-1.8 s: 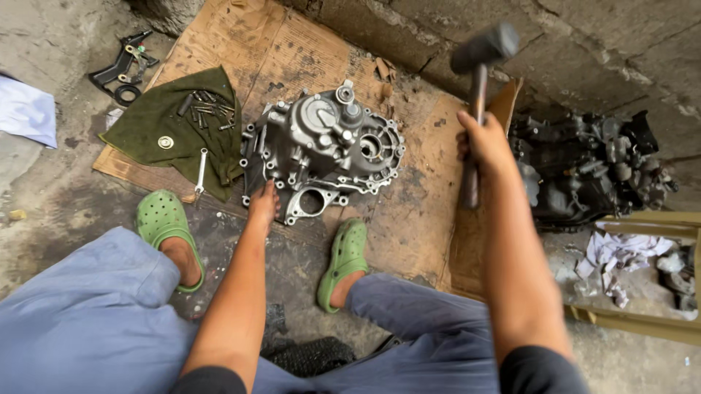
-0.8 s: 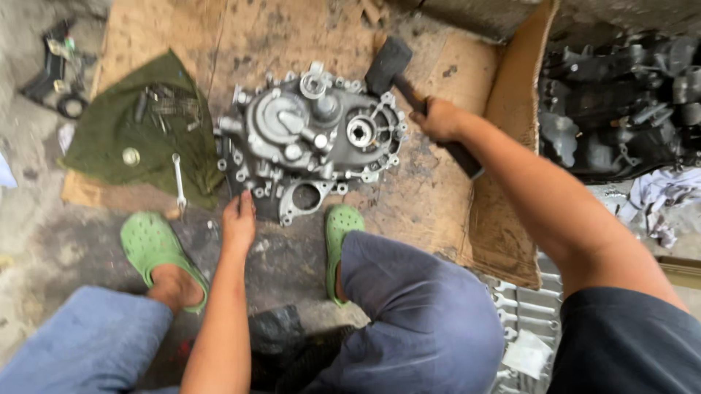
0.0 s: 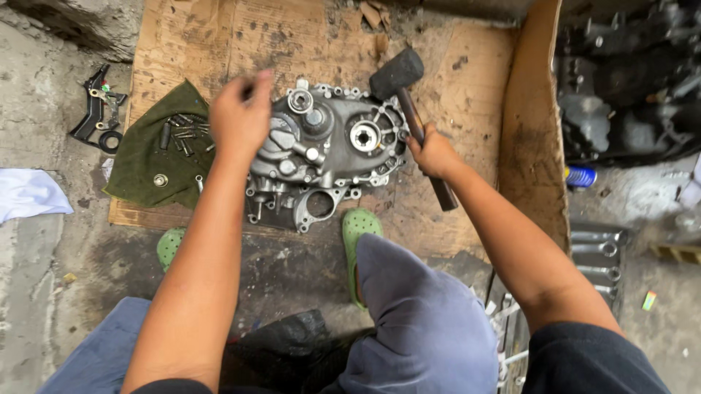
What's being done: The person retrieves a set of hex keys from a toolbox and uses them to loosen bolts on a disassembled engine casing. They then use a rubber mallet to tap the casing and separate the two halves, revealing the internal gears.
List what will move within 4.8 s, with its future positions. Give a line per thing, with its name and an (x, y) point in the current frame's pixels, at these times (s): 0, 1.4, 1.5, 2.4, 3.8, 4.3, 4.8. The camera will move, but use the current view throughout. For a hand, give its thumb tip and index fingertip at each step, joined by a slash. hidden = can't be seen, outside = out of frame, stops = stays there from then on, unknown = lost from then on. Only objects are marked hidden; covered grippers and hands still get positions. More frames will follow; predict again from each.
black rubber mallet: (409, 107) (438, 121) (449, 122) (423, 157) (478, 217) stops
silver upper casing half: (323, 137) (323, 137) (323, 137) (323, 137) (323, 137) (315, 131) (320, 165)
left hand: (274, 71)/(260, 83) (339, 128)/(320, 92) (339, 131)/(317, 93) (338, 122)/(315, 87) (285, 119)/(243, 73) (217, 106)/(226, 107) (234, 153)/(238, 158)
right hand: (403, 135)/(419, 132) (437, 162)/(451, 158) (439, 161)/(453, 158) (431, 190)/(442, 180) unknown

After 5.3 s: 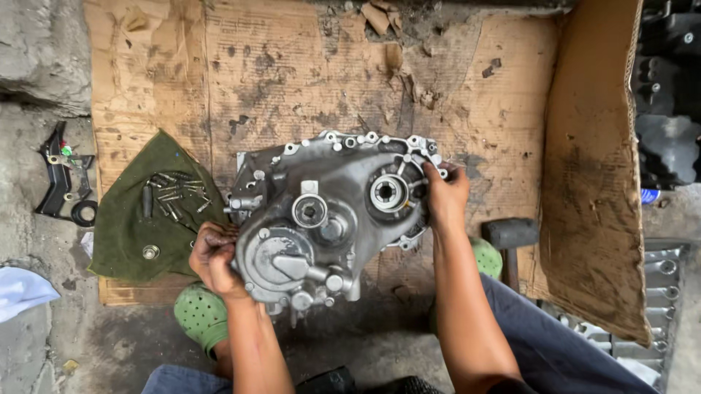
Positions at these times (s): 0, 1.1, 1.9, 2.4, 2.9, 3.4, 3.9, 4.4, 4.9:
silver upper casing half: (331, 219) (332, 239) (529, 316) (541, 320) (499, 324) (475, 324) (459, 304) (453, 312) (450, 309)
left hand: (227, 253)/(226, 252) (202, 279)/(211, 270) (334, 317)/(343, 330) (393, 280)/(405, 285) (377, 279)/(389, 280) (372, 290)/(385, 295) (357, 280)/(372, 289) (358, 293)/(378, 296) (371, 292)/(391, 297)
right hand: (427, 162)/(437, 164) (450, 173)/(456, 174) outside (691, 298)/(692, 309) (595, 282)/(597, 293) (561, 272)/(576, 288) (531, 248)/(543, 252) (520, 261)/(528, 254) (515, 257)/(518, 255)

